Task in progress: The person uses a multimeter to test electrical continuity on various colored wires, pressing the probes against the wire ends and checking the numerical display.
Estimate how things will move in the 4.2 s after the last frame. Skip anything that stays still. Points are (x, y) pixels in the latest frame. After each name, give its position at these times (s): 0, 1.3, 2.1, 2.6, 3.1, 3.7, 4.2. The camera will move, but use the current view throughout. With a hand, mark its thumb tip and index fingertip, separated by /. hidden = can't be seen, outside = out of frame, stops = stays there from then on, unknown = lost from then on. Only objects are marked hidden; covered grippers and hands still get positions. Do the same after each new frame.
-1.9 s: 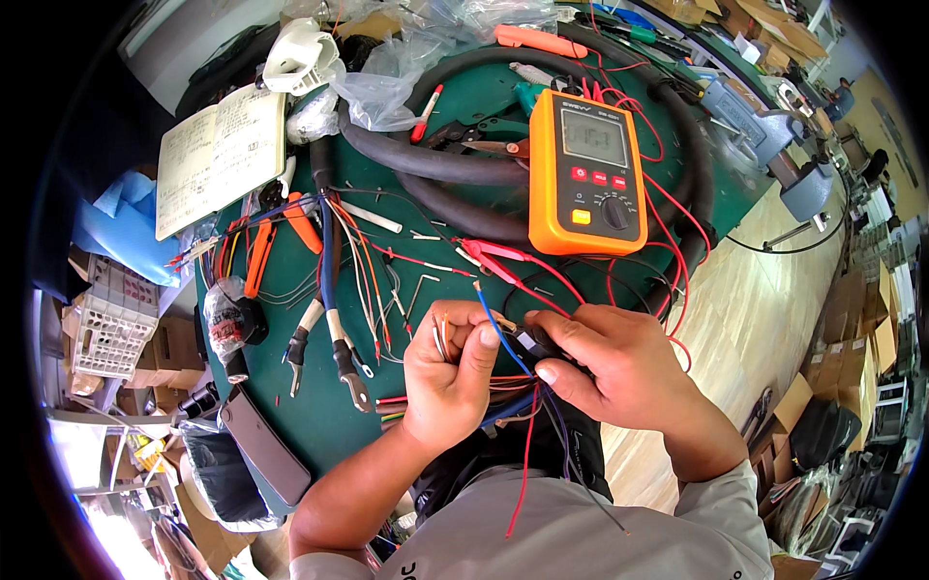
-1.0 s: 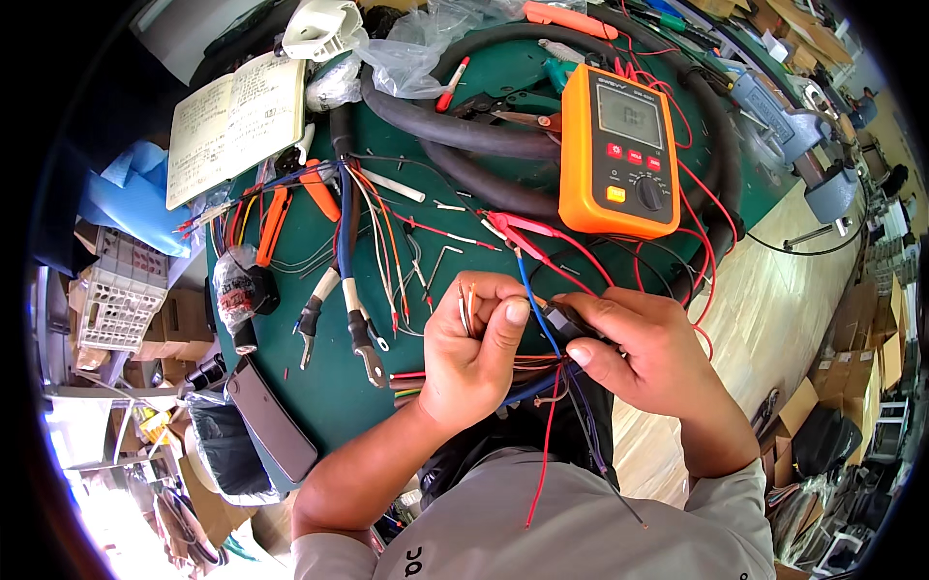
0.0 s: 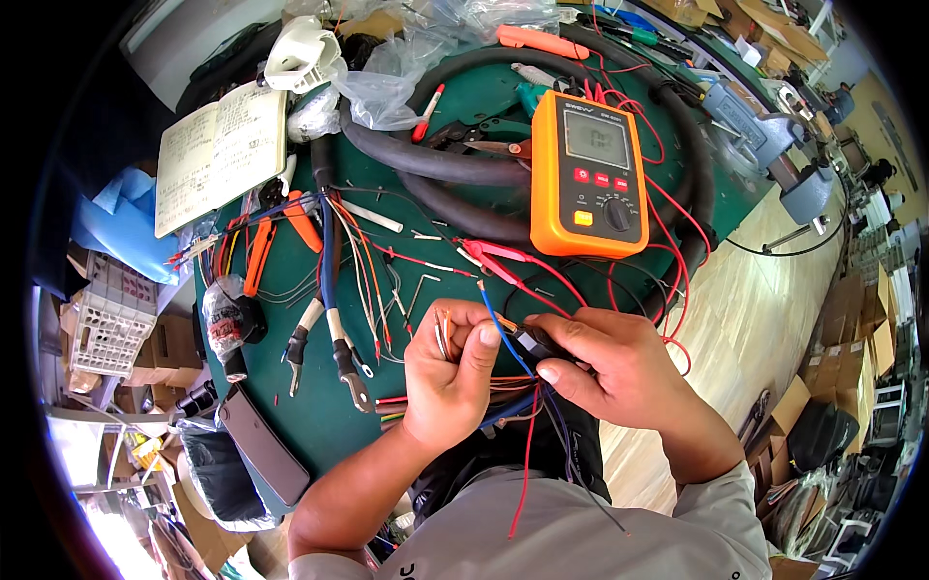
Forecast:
black test clip probe: (536, 344) (564, 319) (536, 341) (524, 342) stops
bundle of colored wires: (457, 339) (452, 321) (452, 331) stops
right hand: (546, 368)/(537, 324) (561, 350)/(575, 246) (542, 366)/(527, 304) (539, 370)/(518, 303) stops

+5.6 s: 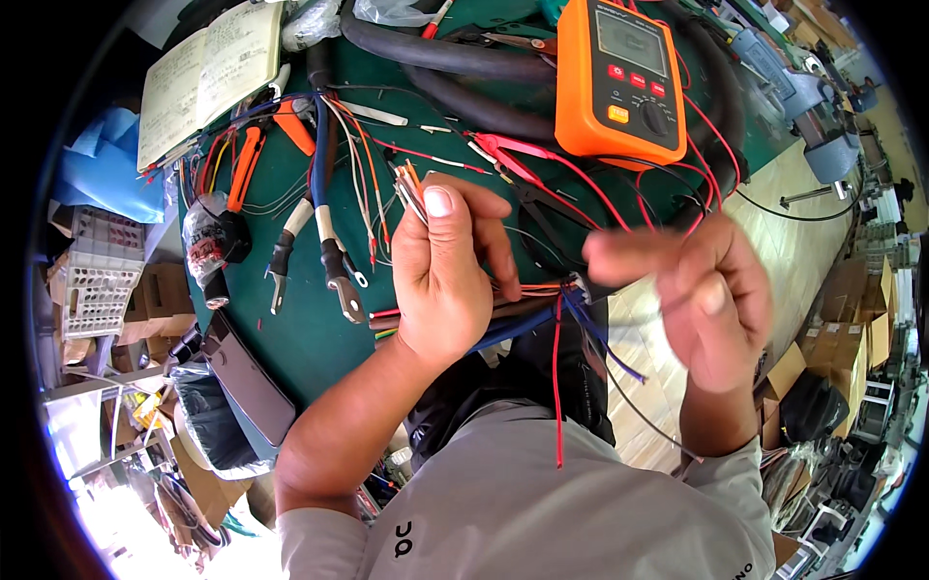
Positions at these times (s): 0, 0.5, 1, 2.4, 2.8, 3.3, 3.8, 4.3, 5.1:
red test clip probe: (505, 152) (505, 152) (505, 152) (500, 150) (482, 142) (489, 147) (495, 151) (502, 156) (485, 146)
bundle of colored wires: (422, 207) (434, 213) (493, 266) (527, 306) (518, 302) (523, 302) (526, 304) (527, 299) (527, 293)
thin red wire with ring terminal: (433, 158) (433, 158) (433, 158) (433, 158) (433, 158) (433, 158) (390, 97) (427, 147) (427, 147)
left hand: (435, 183)/(494, 210) (460, 192)/(506, 227) (518, 257)/(542, 275) (555, 301)/(558, 297) (550, 299)/(557, 292) (555, 296)/(558, 293) (562, 294)/(553, 300) (555, 293)/(559, 292) (551, 287)/(552, 293)
right hand: (697, 273)/(678, 266) (577, 349)/(573, 349) (572, 413)/(572, 382) (545, 175)/(545, 164) (521, 161)/(526, 155) (469, 169)/(463, 172) (457, 140)/(465, 139) (508, 129)/(523, 104) (523, 160)/(537, 149)

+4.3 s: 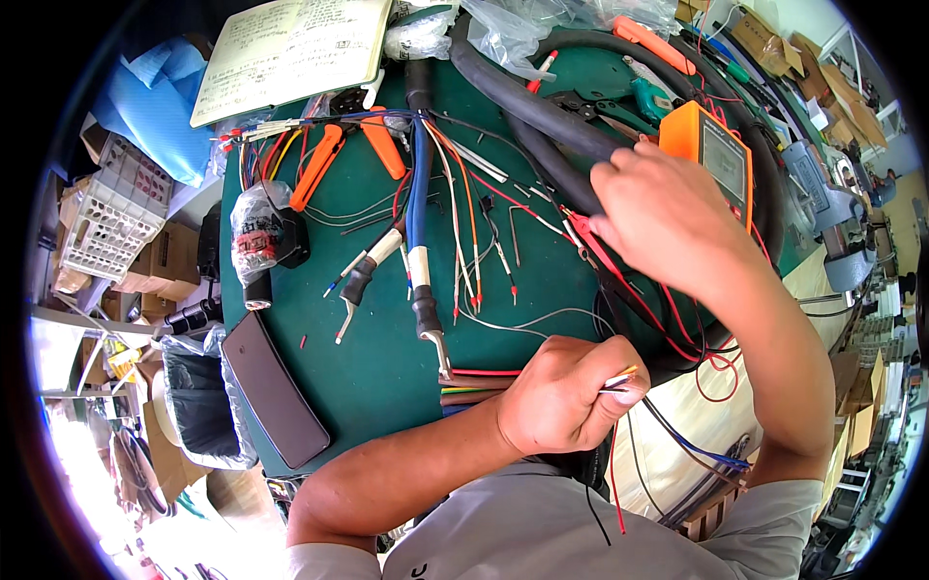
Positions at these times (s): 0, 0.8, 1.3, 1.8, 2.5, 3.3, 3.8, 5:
red test clip probe: (591, 239) (578, 225) (572, 216) (616, 225) (567, 304) (559, 305) stops
bundle of colored wires: (613, 384) (612, 379) (620, 377) (620, 379) (629, 392) (616, 385) (597, 334) (602, 330)
left hand: (646, 386)/(634, 381) (641, 380)/(627, 380) (644, 380)/(633, 378) (645, 379)/(632, 382) (649, 397)/(635, 388) (645, 385)/(632, 383) (630, 340)/(625, 331) (627, 342)/(617, 327)
right hand: (604, 217)/(621, 196) (605, 245)/(619, 238) (603, 219)/(613, 220) (648, 250)/(659, 243) (600, 309)/(635, 317) (640, 278)/(634, 263) (639, 348)/(631, 310) (644, 341)/(653, 333)

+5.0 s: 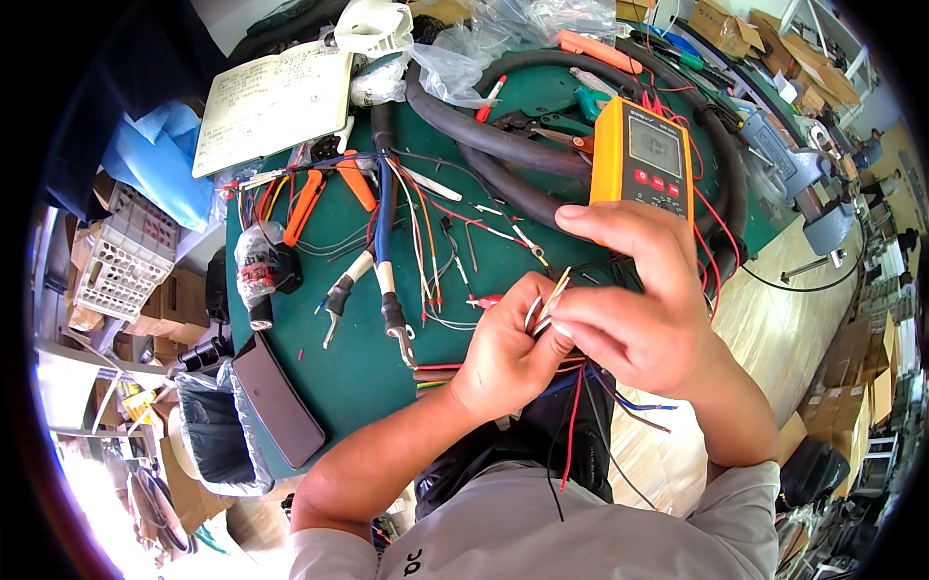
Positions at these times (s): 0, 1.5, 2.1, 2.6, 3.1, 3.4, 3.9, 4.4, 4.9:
black test clip probe: (568, 287) (568, 287) (568, 287) (600, 293) (638, 300) (625, 312) (622, 315) (613, 327) (613, 327)
bundle of colored wires: (543, 312) (525, 357) (514, 329) (505, 308) (511, 316) stops
left hand: (577, 324)/(567, 312) (563, 356)/(540, 344) (547, 328)/(539, 328) (531, 296)/(536, 306) (545, 304)/(550, 293) (547, 312)/(560, 292) (545, 311)/(557, 292) (541, 308)/(549, 295) (539, 309)/(548, 297)
right hand: (577, 315)/(574, 302) (588, 273)/(599, 277) (596, 345)/(615, 334) (625, 307)/(647, 316) (662, 340)/(659, 317) (646, 347)/(640, 297) (642, 352)/(635, 303) (638, 265)/(646, 226) (630, 262)/(637, 232)

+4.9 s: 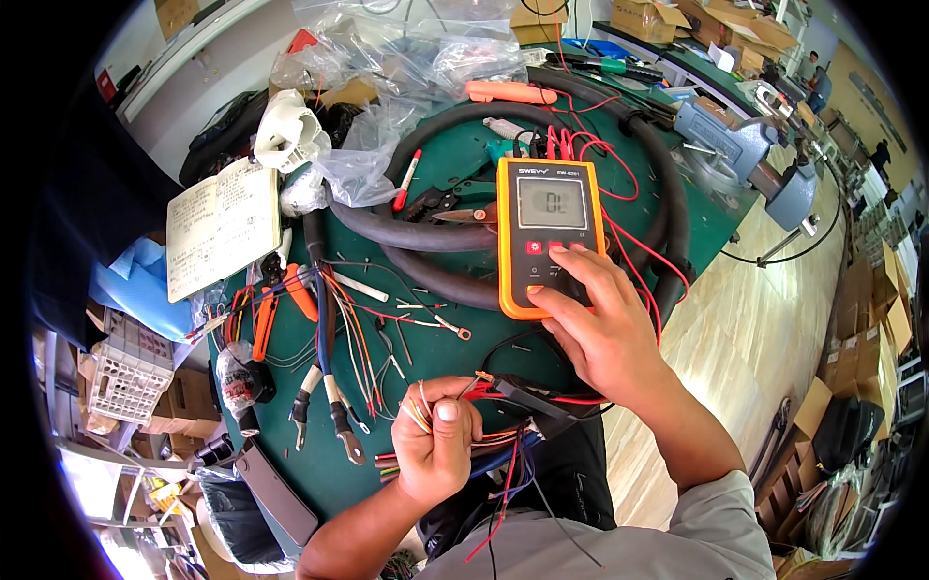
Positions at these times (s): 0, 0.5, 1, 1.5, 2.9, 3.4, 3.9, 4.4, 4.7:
orange digital meter: (550, 236) (551, 236) (537, 246) (521, 270) stops
black test clip probe: (525, 399) (525, 399) (525, 399) (525, 399) (534, 400) (551, 407) (595, 395) (602, 409) (684, 429)
bundle of colored wires: (422, 415) (423, 414) (426, 416) (430, 419) (446, 422) (461, 422) (450, 428) (414, 421) (398, 404)
left hand: (448, 403)/(464, 386) (450, 403)/(465, 386) (455, 403)/(469, 385) (457, 407)/(471, 387) (469, 408)/(484, 385) (479, 413)/(491, 392) (469, 416)/(486, 394) (437, 411)/(462, 380) (412, 390)/(457, 375)
right hand: (550, 325)/(545, 298) (529, 331)/(531, 279) (507, 322)/(531, 227) (559, 364)/(582, 298) (523, 433)/(532, 382) (529, 439)/(548, 400) (545, 419)/(571, 399) (545, 418)/(549, 410) (654, 433)/(655, 426)

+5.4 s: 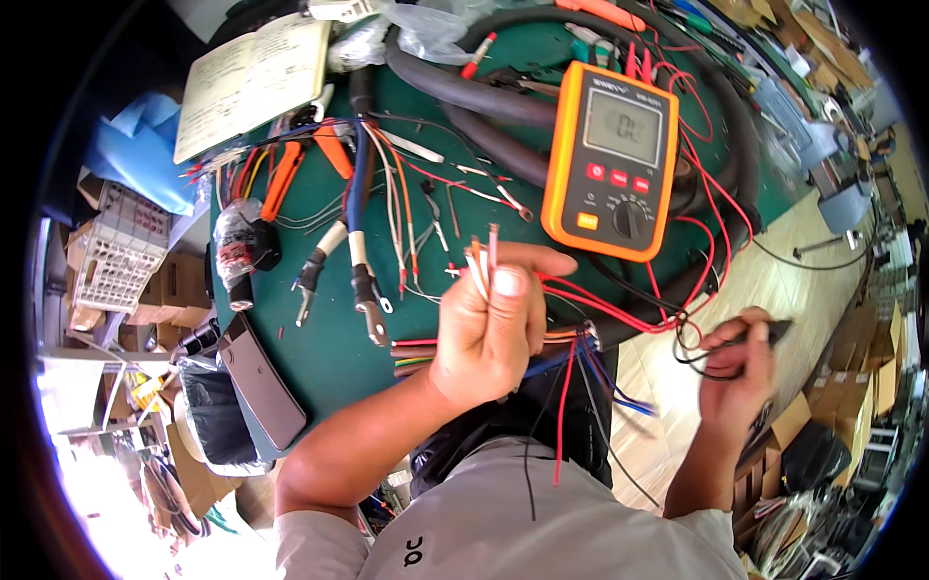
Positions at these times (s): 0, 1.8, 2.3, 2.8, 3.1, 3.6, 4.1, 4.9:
black test clip probe: (764, 335) (694, 305) (678, 283) (643, 282) (635, 264) (624, 231) (670, 261) (625, 317)
bundle of colored wires: (483, 273) (558, 331) (535, 311) (543, 315) (550, 325) (554, 348) (519, 300) (489, 304)
left hand: (512, 270)/(554, 268) (586, 330)/(587, 316) (570, 313)/(574, 306) (580, 320)/(581, 297) (578, 336)/(588, 313) (585, 348)/(597, 330) (556, 302)/(578, 278) (552, 299)/(568, 278)
right hand: (761, 327)/(745, 312) (612, 311)/(624, 305) (594, 292)/(600, 290) (569, 295)/(574, 281) (566, 304)/(575, 293) (587, 302)/(590, 302) (609, 280)/(617, 289) (585, 351)/(618, 335)

